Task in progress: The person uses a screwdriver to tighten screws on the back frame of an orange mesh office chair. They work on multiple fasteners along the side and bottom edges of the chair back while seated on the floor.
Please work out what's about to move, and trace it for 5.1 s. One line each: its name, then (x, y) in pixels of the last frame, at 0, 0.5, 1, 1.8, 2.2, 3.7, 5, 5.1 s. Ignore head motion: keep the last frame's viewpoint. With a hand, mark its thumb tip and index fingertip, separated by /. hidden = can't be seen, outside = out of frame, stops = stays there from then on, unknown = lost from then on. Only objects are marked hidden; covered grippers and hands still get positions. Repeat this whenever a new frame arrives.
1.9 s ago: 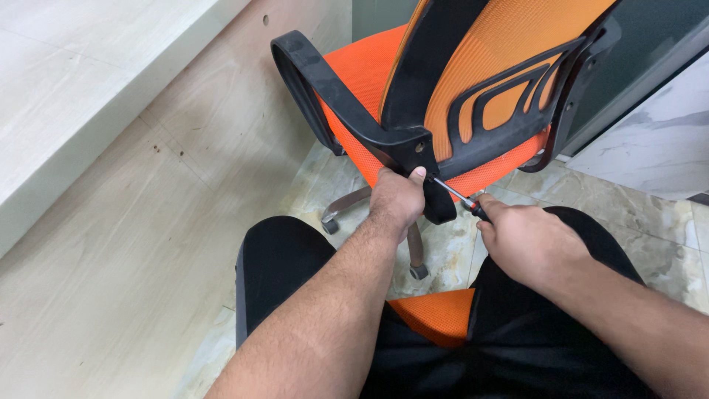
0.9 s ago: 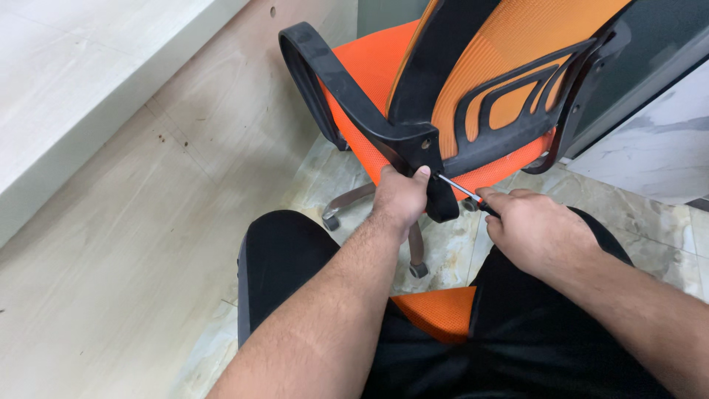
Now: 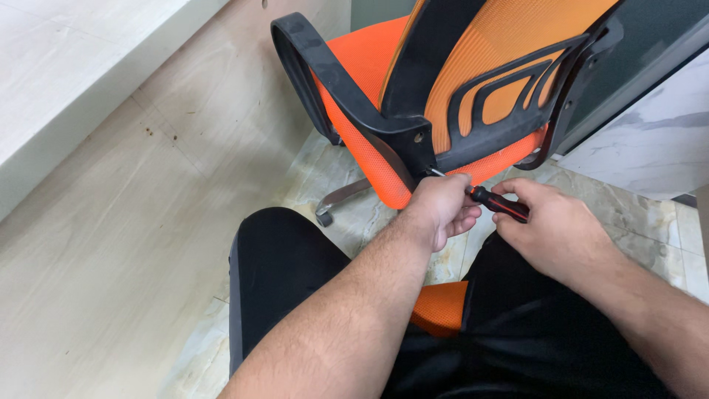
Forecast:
left hand: (467, 184)/(475, 195) (474, 184)/(479, 197) (445, 195)/(420, 170) (465, 170)/(478, 193) (475, 182)/(484, 194) (476, 177)/(488, 187) (473, 166)/(487, 182) (471, 163)/(484, 182)
right hand: (501, 220)/(501, 193) (498, 216)/(503, 198) (492, 225)/(494, 207) (498, 227)/(483, 195) (503, 219)/(511, 208) (493, 193)/(487, 195) (485, 189)/(479, 178) (483, 201)/(482, 172)

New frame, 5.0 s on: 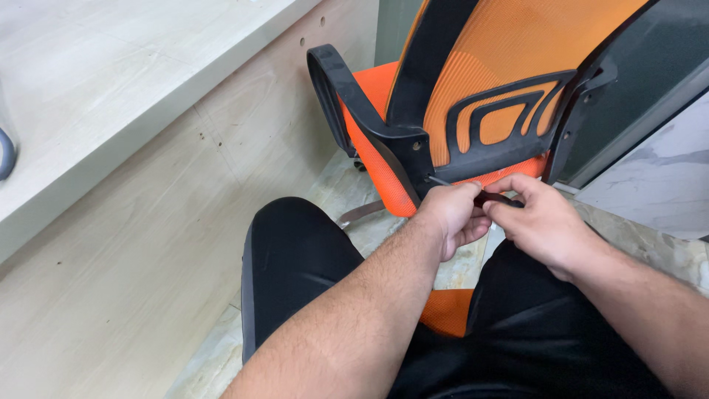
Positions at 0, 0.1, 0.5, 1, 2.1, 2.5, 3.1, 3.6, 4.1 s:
right hand: (485, 204)/(481, 195) (484, 215)/(484, 190) (482, 210)/(486, 209) (483, 204)/(487, 205) (490, 230)/(487, 198) (490, 195)/(488, 212) (491, 222)/(496, 209) (492, 222)/(498, 195) (500, 224)/(504, 202)

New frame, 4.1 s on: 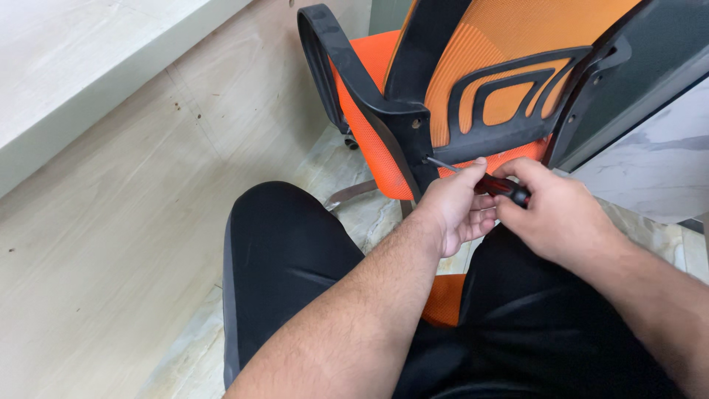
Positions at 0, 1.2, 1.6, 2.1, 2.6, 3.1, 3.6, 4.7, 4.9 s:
right hand: (505, 207)/(510, 184) (503, 208)/(510, 169) (504, 215)/(492, 180) (507, 214)/(499, 170) (501, 214)/(505, 170) (497, 209)/(511, 177) (504, 202)/(511, 178) (505, 198)/(491, 199) (504, 220)/(495, 186)

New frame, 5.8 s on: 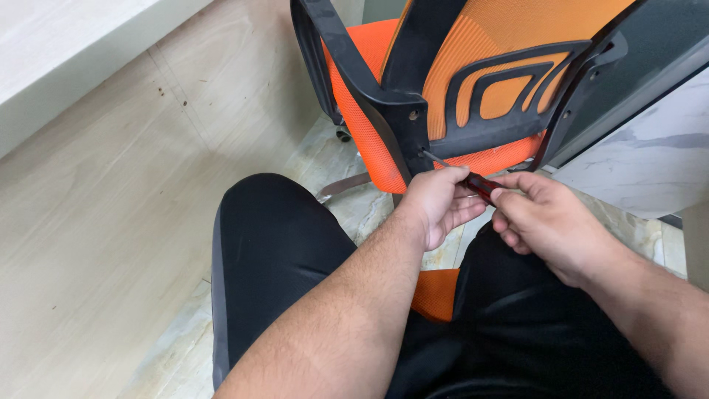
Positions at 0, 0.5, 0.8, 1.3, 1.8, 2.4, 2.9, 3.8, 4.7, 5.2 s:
left hand: (466, 165)/(479, 179) (468, 168)/(478, 180) (472, 165)/(480, 183) (469, 170)/(476, 185) (472, 165)/(475, 182) (467, 163)/(472, 175) (466, 165)/(474, 178) (461, 169)/(467, 175) (467, 180)/(467, 185) (468, 176)/(468, 185)
right hand: (492, 193)/(484, 187) (495, 189)/(483, 189) (495, 222)/(487, 177) (490, 220)/(488, 181) (484, 207)/(483, 178) (492, 216)/(494, 165) (495, 214)/(481, 172) (493, 197)/(484, 207) (488, 216)/(502, 188) (484, 215)/(498, 195)

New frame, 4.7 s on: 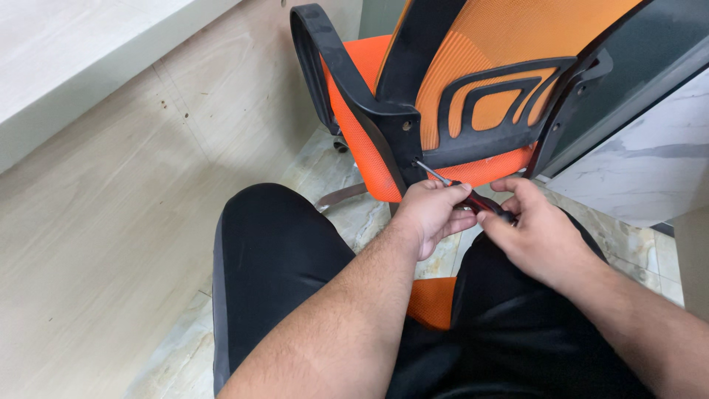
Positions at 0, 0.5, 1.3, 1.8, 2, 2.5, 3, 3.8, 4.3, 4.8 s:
right hand: (486, 219)/(499, 192) (482, 219)/(495, 199) (483, 214)/(486, 209) (490, 212)/(485, 217) (481, 226)/(495, 203) (481, 226)/(489, 201) (482, 231)/(499, 198) (491, 210)/(484, 214) (495, 202)/(479, 210) (494, 200)/(479, 207)

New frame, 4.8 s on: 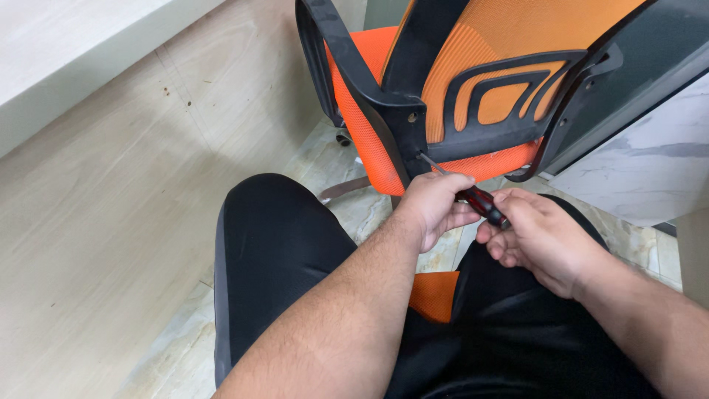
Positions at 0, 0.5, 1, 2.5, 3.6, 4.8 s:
right hand: (497, 199)/(481, 206) (494, 193)/(478, 199) (496, 197)/(480, 205) (494, 199)/(475, 210) (493, 208)/(482, 200) (484, 210)/(491, 187)

